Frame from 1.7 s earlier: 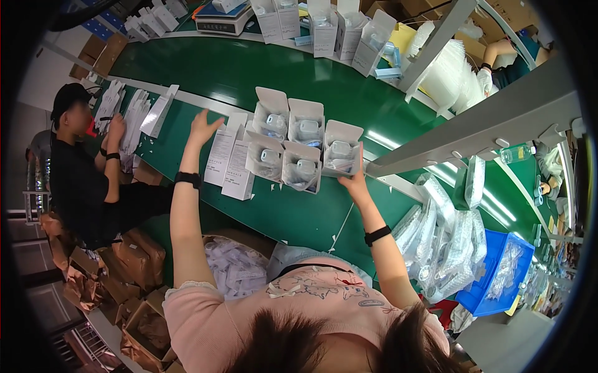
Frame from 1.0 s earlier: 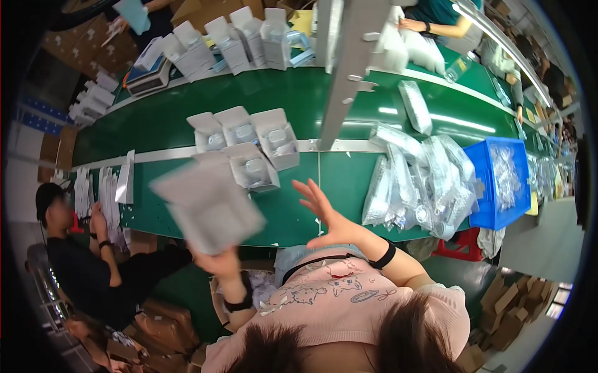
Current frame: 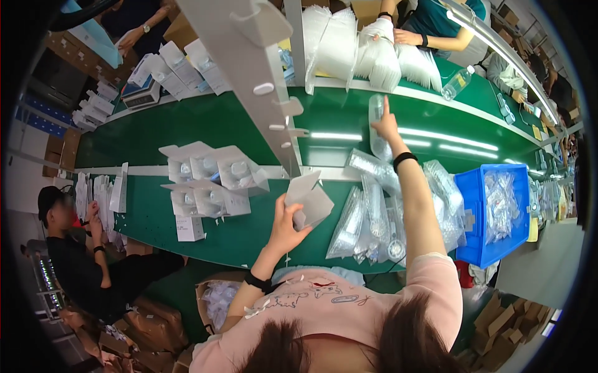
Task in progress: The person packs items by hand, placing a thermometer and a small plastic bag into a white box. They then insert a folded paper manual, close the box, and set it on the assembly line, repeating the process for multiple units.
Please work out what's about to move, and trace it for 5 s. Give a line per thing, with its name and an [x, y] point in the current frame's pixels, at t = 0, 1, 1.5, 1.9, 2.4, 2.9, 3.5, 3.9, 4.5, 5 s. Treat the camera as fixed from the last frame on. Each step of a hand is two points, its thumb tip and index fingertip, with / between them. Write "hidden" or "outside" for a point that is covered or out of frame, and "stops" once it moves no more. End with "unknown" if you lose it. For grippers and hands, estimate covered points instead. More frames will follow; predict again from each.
white product box: [308, 202] [301, 220] [295, 228] [295, 226] [295, 225] [302, 227] [304, 218] [304, 215] [301, 220] [303, 221]
thermometer in bubble bag: [379, 128] [303, 215] [290, 233] [287, 232] [284, 232] [284, 236] [282, 229] [284, 226] [283, 232] [288, 233]
small clear plastic bag: hidden hidden [373, 240] [382, 244] [324, 246] [326, 241] [320, 202] [315, 192] [314, 215] [317, 220]
left hand: [310, 228]/[303, 201] [302, 236]/[280, 220] [299, 233]/[280, 210] [293, 230]/[296, 220] [293, 229]/[298, 219] [295, 230]/[302, 222] [300, 226]/[304, 216] [298, 226]/[303, 217] stops
right hand: [374, 125]/[388, 99] [347, 242]/[352, 226] [372, 247]/[376, 239] [383, 246]/[383, 245] [333, 236]/[323, 233] [331, 228]/[320, 224] [324, 203]/[323, 201] [316, 192]/[319, 189] [314, 226]/[320, 212] [327, 228]/[329, 222]

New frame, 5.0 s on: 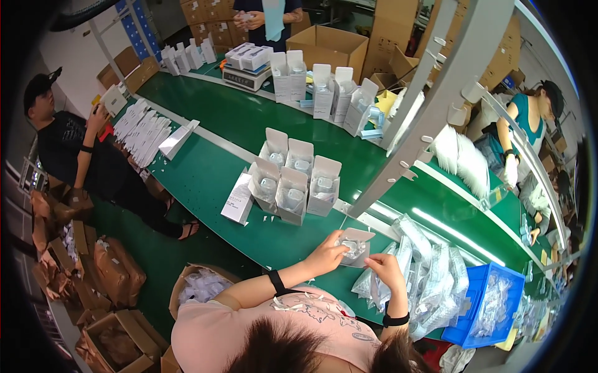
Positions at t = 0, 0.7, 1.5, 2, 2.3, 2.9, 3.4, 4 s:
white product box: [354, 249] [353, 248] [354, 248] [352, 250] [342, 241] [336, 224] [323, 215] [299, 204]
white product box: [239, 198] [239, 198] [239, 198] [239, 198] [239, 198] [239, 198] [247, 193] [197, 183]
thermometer in bubble bag: [353, 248] [354, 247] [355, 246] [351, 247] [341, 239] [335, 220] [319, 212] [300, 201]
left hand: [342, 254]/[348, 249] [344, 246]/[343, 241] [342, 247]/[340, 243] [343, 248]/[342, 245] [335, 237]/[332, 234] [288, 230]/[292, 225] [247, 220]/[232, 195] [232, 220]/[194, 206]
right hand: [368, 263]/[370, 261] [356, 259]/[352, 246] [350, 266]/[347, 257] [344, 270]/[348, 261] [345, 270]/[351, 253] [327, 249]/[338, 234] [316, 237]/[323, 229] [301, 234]/[324, 216]

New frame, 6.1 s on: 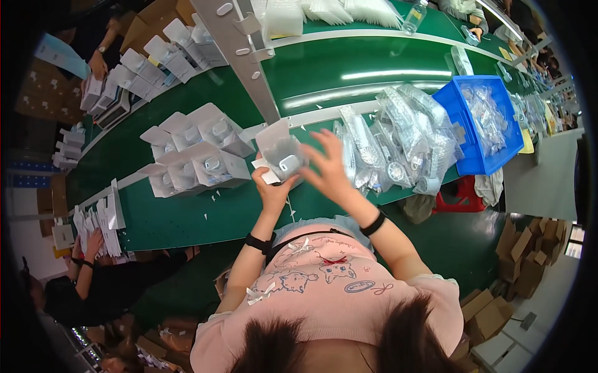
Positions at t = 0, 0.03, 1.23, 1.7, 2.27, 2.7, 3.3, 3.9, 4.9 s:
white product box: [281, 157] [282, 157] [290, 155] [292, 153] [296, 152] [297, 150] [299, 150] stops
thermometer in bubble bag: [288, 162] [289, 162] [291, 159] [295, 159] [298, 154] [298, 152] stops
left hand: [295, 173]/[265, 166] [295, 174]/[265, 167] [283, 158]/[276, 158] [287, 156]/[280, 156] [290, 157]/[282, 156] [290, 156]/[282, 155] [290, 156]/[283, 156] stops
right hand: [305, 166]/[302, 148] [322, 165]/[322, 148] [304, 161]/[294, 158] [305, 164]/[299, 157] [308, 174]/[300, 170] [309, 185]/[305, 172] [305, 180]/[299, 171] [303, 178]/[296, 172] [301, 174]/[295, 167]

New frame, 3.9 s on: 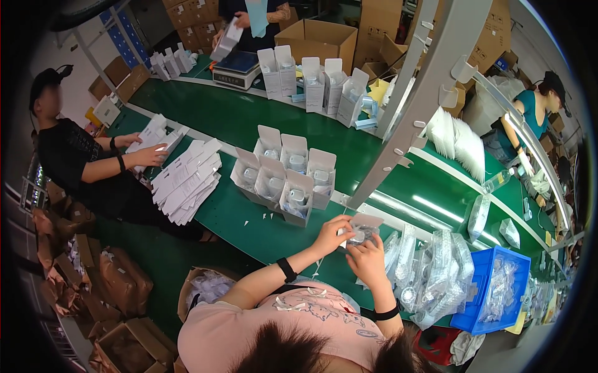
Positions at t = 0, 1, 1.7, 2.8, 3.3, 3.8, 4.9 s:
white product box: [362, 234] [335, 226] [340, 216] [397, 165] [351, 105] [317, 95] [317, 95]
white product box: [320, 178] [320, 178] [320, 178] [320, 178] [320, 178] [320, 178] [376, 206]
white product box: [268, 147] [268, 147] [268, 147] [268, 147] [267, 157] [265, 150] [207, 102]
white product box: [295, 156] [295, 156] [295, 156] [295, 156] [294, 158] [291, 145] [280, 93]
thermometer in bubble bag: [361, 236] [331, 226] [337, 215] [400, 162] [351, 102] [316, 92] [316, 92]
left hand: [353, 235]/[348, 231] [355, 236]/[351, 232] [352, 238]/[349, 233] [282, 146]/[290, 138] [280, 151]/[278, 147] [277, 133]/[275, 132] [280, 183]/[291, 172]
right hand: [350, 256]/[350, 249] [352, 252]/[352, 245] [364, 255]/[383, 234] [402, 219]/[414, 212] [359, 152]/[377, 140] [385, 178]/[392, 169] [374, 241]/[398, 212]

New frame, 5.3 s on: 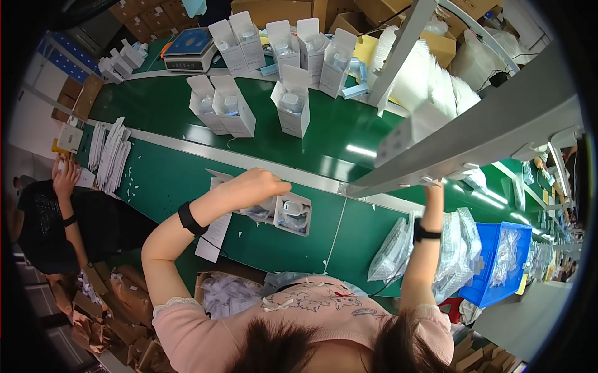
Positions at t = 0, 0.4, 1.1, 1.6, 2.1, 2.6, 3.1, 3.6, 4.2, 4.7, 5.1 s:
white product box: [293, 213] [291, 185] [303, 129] [190, 130] stops
white product box: [411, 135] [340, 109] [267, 99] [267, 99] [267, 99] [267, 99] [267, 99] [267, 99] [267, 99] hidden hidden
white product box: [221, 182] [221, 182] [221, 182] [234, 203] [312, 147] [246, 136] stops
white product box: [258, 209] [258, 184] [273, 132] [155, 141] stops
thermometer in bubble bag: [293, 209] [290, 181] [303, 122] [220, 128] [220, 128] [220, 128] [220, 128] [220, 128] [220, 128] hidden hidden
thermometer in bubble bag: [436, 178] [436, 178] [385, 193] [367, 216] [369, 222] [369, 233] [360, 250] [361, 254] [360, 252] [373, 234] [360, 262]
left hand: [263, 199]/[267, 193] [265, 170]/[270, 166] [279, 114]/[283, 97] [230, 182]/[234, 178] [315, 120]/[319, 119] [313, 186]/[318, 156] [308, 270]/[310, 242] [307, 267]/[310, 241] unknown
right hand: [394, 163]/[410, 138] [339, 127]/[356, 103] [373, 180]/[374, 167] [355, 217]/[360, 199] [353, 218]/[358, 199] [353, 213]/[358, 195] [357, 208]/[361, 189] [357, 208]/[361, 190] [357, 209]/[360, 192] [349, 211]/[354, 193] [356, 222]/[357, 197]

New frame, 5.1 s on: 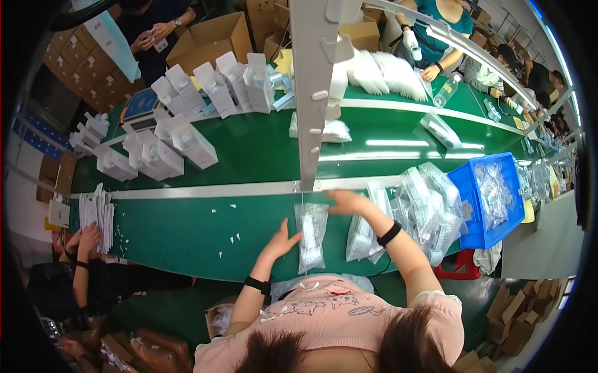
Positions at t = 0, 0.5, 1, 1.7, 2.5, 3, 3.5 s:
thermometer in bubble bag: [322, 129] [301, 132] [338, 223] [331, 232] [331, 232] hidden hidden
thermometer in bubble bag: [441, 131] [441, 131] [441, 131] [414, 132] [395, 175] [306, 268] [312, 257]
left hand: [303, 240]/[285, 222] [321, 244]/[303, 220] [322, 236]/[304, 210] [317, 239]/[300, 212] [320, 235]/[302, 210] [324, 230]/[307, 206] [320, 229]/[308, 207]
right hand: [326, 213]/[321, 190] [321, 154]/[316, 140] [346, 219]/[350, 204] [400, 136]/[401, 118] [386, 158]/[390, 137] [332, 217]/[329, 212] [339, 210]/[337, 209]

